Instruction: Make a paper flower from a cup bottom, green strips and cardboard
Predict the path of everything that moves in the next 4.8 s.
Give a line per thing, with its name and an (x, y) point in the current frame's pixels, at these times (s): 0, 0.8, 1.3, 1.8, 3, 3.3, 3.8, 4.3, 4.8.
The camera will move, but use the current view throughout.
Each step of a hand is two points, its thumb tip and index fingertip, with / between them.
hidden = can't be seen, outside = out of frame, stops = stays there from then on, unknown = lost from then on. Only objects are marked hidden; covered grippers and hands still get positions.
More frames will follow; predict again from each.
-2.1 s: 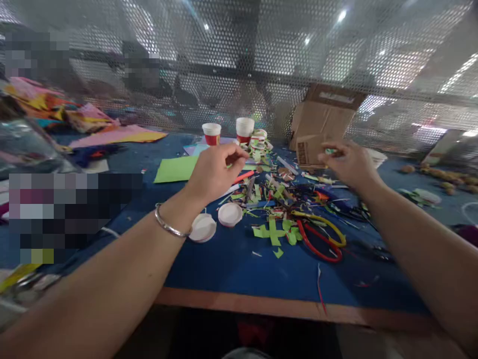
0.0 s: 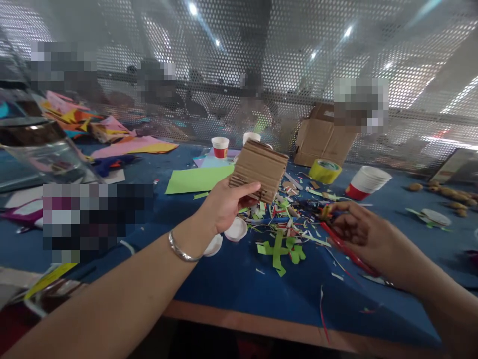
brown corrugated cardboard piece: (259, 172) (277, 198) (265, 172) (261, 163) (280, 177) (280, 179) (285, 183) (289, 187) (293, 187)
red and yellow handled scissors: (335, 231) (317, 185) (323, 189) (315, 208) (306, 220) (305, 222) (311, 225) (314, 232) (316, 233)
left hand: (264, 185)/(257, 179) (275, 201)/(274, 199) (257, 169)/(258, 165) (255, 174)/(251, 170) (269, 180)/(254, 180) (274, 186)/(274, 189) (285, 196)/(282, 204) (291, 200)/(288, 210) (292, 203)/(292, 214)
right hand: (325, 238)/(325, 215) (297, 199)/(303, 186) (304, 204)/(307, 193) (293, 220)/(294, 211) (284, 231)/(291, 234) (283, 230)/(297, 238) (284, 229)/(283, 232) (288, 231)/(293, 239) (293, 235)/(299, 240)

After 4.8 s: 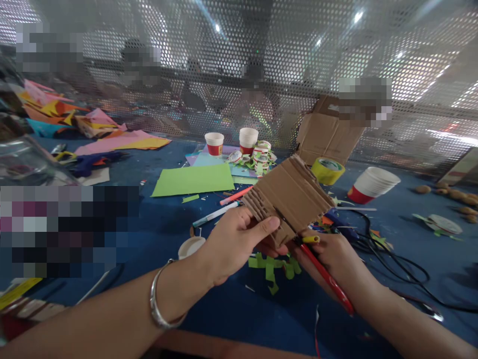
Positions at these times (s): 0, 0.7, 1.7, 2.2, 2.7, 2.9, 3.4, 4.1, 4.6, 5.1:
brown corrugated cardboard piece: (288, 198) (294, 205) (300, 204) (261, 181) (284, 201) (284, 202) (281, 207) (287, 207) (289, 207) (291, 213)
red and yellow handled scissors: (314, 256) hidden (317, 255) (313, 248) (312, 246) (311, 245) (312, 246) (317, 250) stops
left hand: (287, 218)/(286, 229) (290, 217)/(290, 227) (284, 214)/(287, 229) (249, 185)/(248, 194) (270, 201)/(266, 213) (275, 203)/(268, 218) (281, 208)/(286, 218) (286, 210)/(282, 231) (280, 204)/(277, 220) (286, 209)/(284, 222)

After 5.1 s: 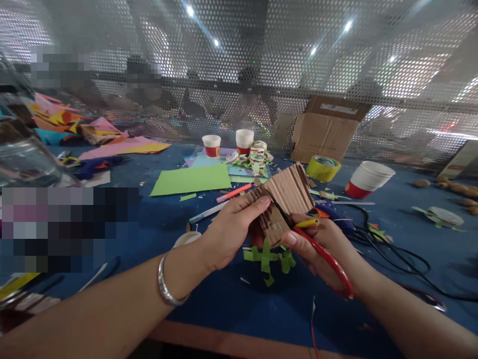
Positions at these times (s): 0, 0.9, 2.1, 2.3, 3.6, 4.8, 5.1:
brown corrugated cardboard piece: (281, 201) (283, 206) (283, 206) (281, 206) (281, 218) (275, 223) (274, 223)
red and yellow handled scissors: (308, 237) (315, 244) (310, 239) (309, 239) (311, 240) (304, 233) (300, 231)
left hand: (276, 198)/(275, 212) (275, 201)/(275, 220) (268, 192)/(264, 205) (266, 190)/(263, 203) (282, 208)/(274, 221) (281, 211)/(280, 216) (282, 211)/(277, 216)
right hand: (276, 236)/(289, 246) (280, 231)/(287, 253) (274, 235)/(302, 249) (273, 233)/(289, 250) (274, 231)/(290, 248) (270, 224)/(290, 248) (267, 224)/(290, 253)

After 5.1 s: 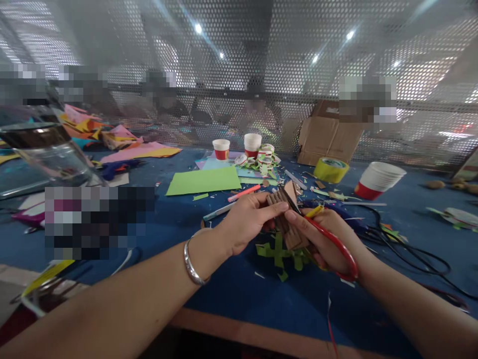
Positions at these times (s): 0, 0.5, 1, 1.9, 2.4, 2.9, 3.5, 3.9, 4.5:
brown corrugated cardboard piece: (288, 216) (283, 214) (272, 202) (271, 193) (278, 202) (285, 212) (278, 222) (279, 225) (281, 209)
red and yellow handled scissors: (314, 223) (309, 218) (315, 210) (322, 211) (331, 210) (327, 209) (320, 215) (325, 218) (321, 217)
left hand: (296, 204)/(289, 210) (287, 201)/(284, 207) (271, 180)/(269, 187) (284, 191)/(284, 195) (292, 203)/(290, 203) (295, 211)/(286, 210) (294, 212)/(284, 213) (294, 205)/(282, 212) (290, 209)/(279, 210)
right hand: (280, 217)/(304, 245) (277, 209)/(300, 244) (289, 202)/(299, 226) (291, 210)/(300, 207) (298, 205)/(305, 203) (293, 211)/(302, 202) (288, 216)/(297, 208) (290, 222)/(298, 216) (286, 220)/(292, 210)

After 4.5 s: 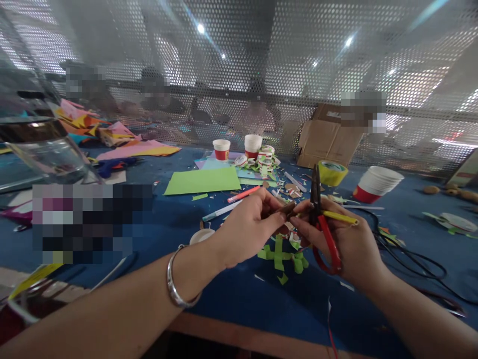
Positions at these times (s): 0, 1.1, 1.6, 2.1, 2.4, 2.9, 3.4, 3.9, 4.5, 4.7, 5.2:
brown corrugated cardboard piece: (284, 211) (302, 209) (278, 219) (266, 207) (273, 206) (272, 210) (276, 215) (281, 211) (279, 201) (273, 195) (282, 205)
red and yellow handled scissors: (323, 220) (334, 217) (324, 216) (332, 215) (330, 212) (322, 220) (318, 224) (320, 220) (329, 217) (325, 222) (320, 231)
left hand: (293, 211)/(281, 212) (305, 219)/(293, 221) (291, 197)/(278, 207) (275, 184)/(269, 189) (288, 200)/(279, 197) (290, 196)/(276, 197) (288, 197)/(279, 194) (290, 199)/(293, 195) (286, 198)/(276, 199) (279, 191)/(271, 192) (288, 201)/(282, 202)
right hand: (288, 222)/(294, 212) (298, 222)/(304, 215) (292, 215)/(298, 213) (300, 212)/(308, 216) (299, 212)/(306, 214) (291, 236)/(299, 221) (289, 233)/(294, 217) (291, 223)/(295, 214) (296, 220)/(302, 212) (294, 225)/(299, 220) (290, 234)/(293, 229)

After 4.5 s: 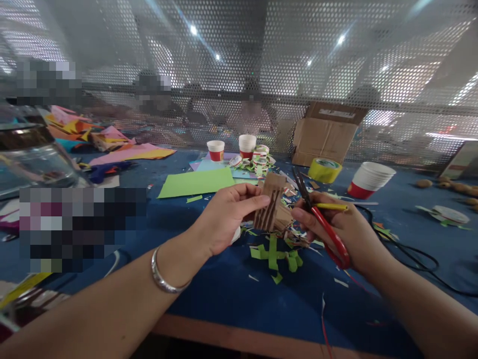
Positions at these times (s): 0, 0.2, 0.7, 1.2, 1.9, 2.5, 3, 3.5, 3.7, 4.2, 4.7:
brown corrugated cardboard piece: (270, 201) (263, 195) (272, 205) (272, 212) (271, 218) (272, 220) (271, 217) (271, 218) (266, 221) (272, 221) (265, 190)
red and yellow handled scissors: (319, 215) (315, 220) (311, 229) (315, 234) (314, 235) (313, 236) (311, 233) (311, 234) (308, 230) (314, 219) (316, 218)
left hand: (275, 198)/(266, 199) (268, 191)/(261, 192) (278, 201)/(273, 202) (279, 206)/(274, 208) (281, 214)/(273, 215) (280, 215)/(273, 216) (279, 213)/(274, 214) (280, 214)/(273, 213) (278, 212)/(273, 213) (284, 211)/(285, 208) (267, 198)/(253, 187)
right hand: (287, 219)/(293, 211) (285, 224)/(291, 219) (281, 233)/(285, 228) (281, 238)/(290, 239) unknown

